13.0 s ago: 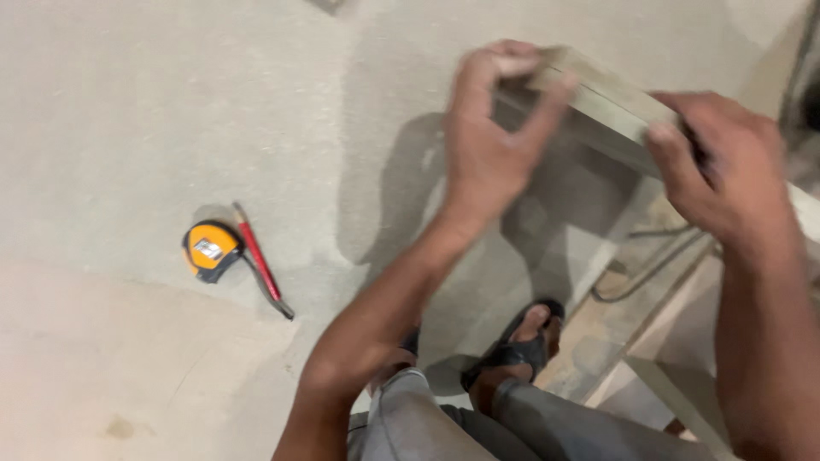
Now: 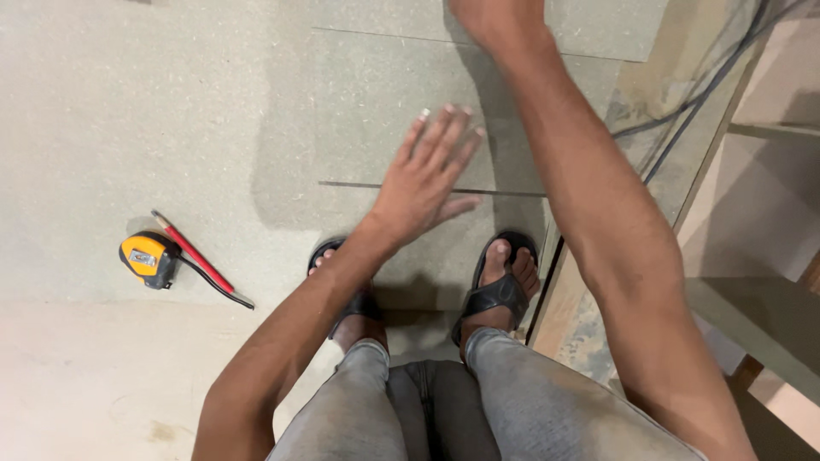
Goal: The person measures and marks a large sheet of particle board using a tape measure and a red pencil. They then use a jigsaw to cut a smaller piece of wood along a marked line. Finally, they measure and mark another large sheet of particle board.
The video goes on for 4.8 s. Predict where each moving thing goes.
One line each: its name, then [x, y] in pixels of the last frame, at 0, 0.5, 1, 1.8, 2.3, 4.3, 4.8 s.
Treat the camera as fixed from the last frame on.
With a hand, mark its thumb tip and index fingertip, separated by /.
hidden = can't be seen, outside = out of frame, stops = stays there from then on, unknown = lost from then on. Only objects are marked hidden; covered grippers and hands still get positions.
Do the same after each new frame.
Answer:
yellow and black tape measure: [150, 259] [150, 259] [150, 259] [126, 284] [241, 307] [300, 219] [303, 205]
red pencil: [193, 252] [193, 252] [193, 252] [193, 252] [344, 178] hidden hidden
grey-green particle board panel: [455, 115] [423, 107] [385, 216] [385, 216] [385, 216] [295, 73] [298, 63]
left hand: [473, 197]/[472, 126] [465, 197]/[478, 128] [424, 186]/[423, 131] [173, 241]/[156, 238] [271, 203]/[274, 188] [322, 155]/[363, 176] [318, 144]/[359, 165]

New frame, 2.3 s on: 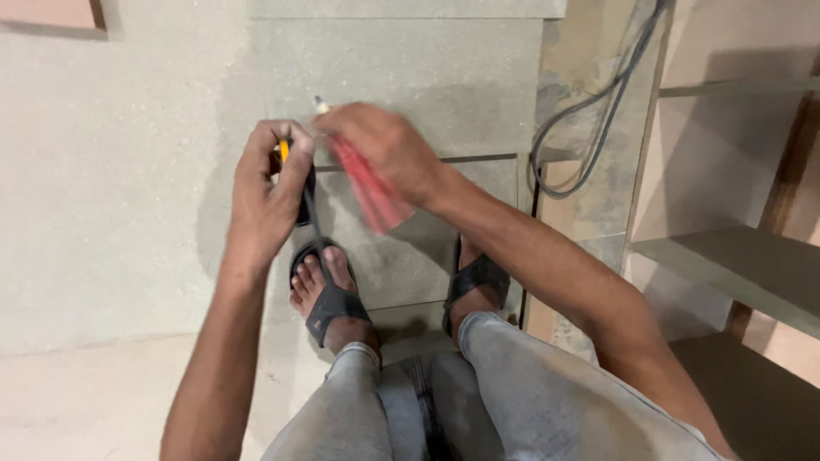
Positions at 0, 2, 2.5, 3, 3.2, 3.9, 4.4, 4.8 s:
yellow and black tape measure: [290, 166] [333, 166] [336, 157] [352, 137] [344, 132] [424, 117] [497, 88] [494, 87]
red pencil: [356, 169] hidden hidden hidden [435, 188] [473, 146] [551, 106] [547, 110]
grey-green particle board panel: [397, 87] [322, 70] [324, 67] [343, 48] stops
grey-green particle board panel: [410, 8] hidden hidden outside outside outside hidden hidden
left hand: [304, 141]/[304, 142] [339, 139]/[373, 164] [336, 130]/[368, 155] [323, 103]/[385, 124] [338, 95]/[377, 110] [314, 137]/[324, 141] [187, 109]/[194, 127] [193, 107]/[189, 114]

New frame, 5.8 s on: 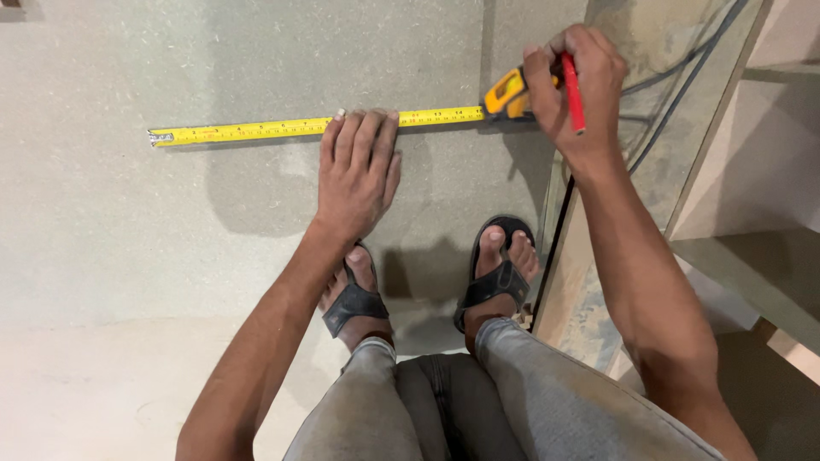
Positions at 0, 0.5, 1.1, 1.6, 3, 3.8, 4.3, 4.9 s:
yellow and black tape measure: [518, 92] [503, 67] [506, 75] stops
red pencil: [573, 92] [551, 88] [516, 119] [512, 87] [490, 131] [489, 132] [493, 137] [497, 137]
left hand: [396, 156]/[391, 114] [395, 147]/[388, 102] [397, 145]/[391, 99] [397, 142]/[394, 95] [385, 160]/[388, 118] stops
right hand: [537, 54]/[554, 67] [550, 15]/[541, 21] [460, 85]/[464, 79] [465, 96]/[462, 84] [450, 124]/[442, 106] stops

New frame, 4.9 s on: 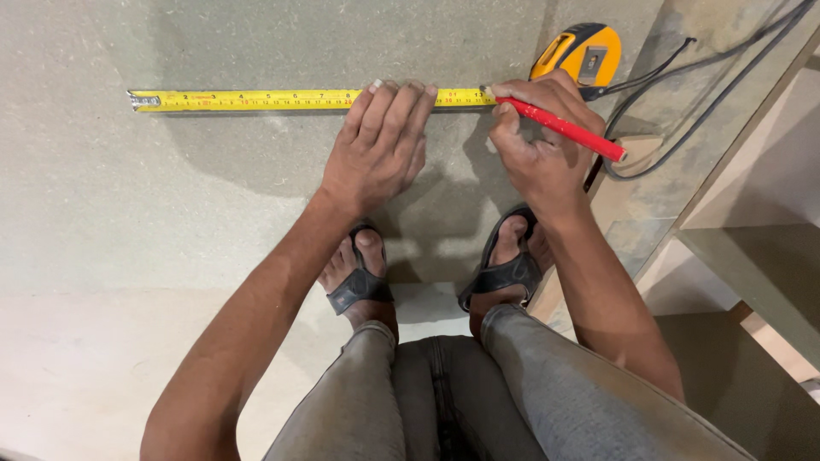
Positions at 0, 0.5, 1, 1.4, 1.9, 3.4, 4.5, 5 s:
yellow and black tape measure: [579, 59] [579, 59] [579, 59] [579, 59] [579, 59] outside outside outside
red pencil: [559, 125] [551, 126] [550, 125] [546, 124] [576, 136] outside outside outside
right hand: [503, 104]/[504, 87] [500, 102]/[497, 81] [500, 99]/[495, 78] [495, 97]/[495, 76] [537, 85]/[528, 62] outside outside outside

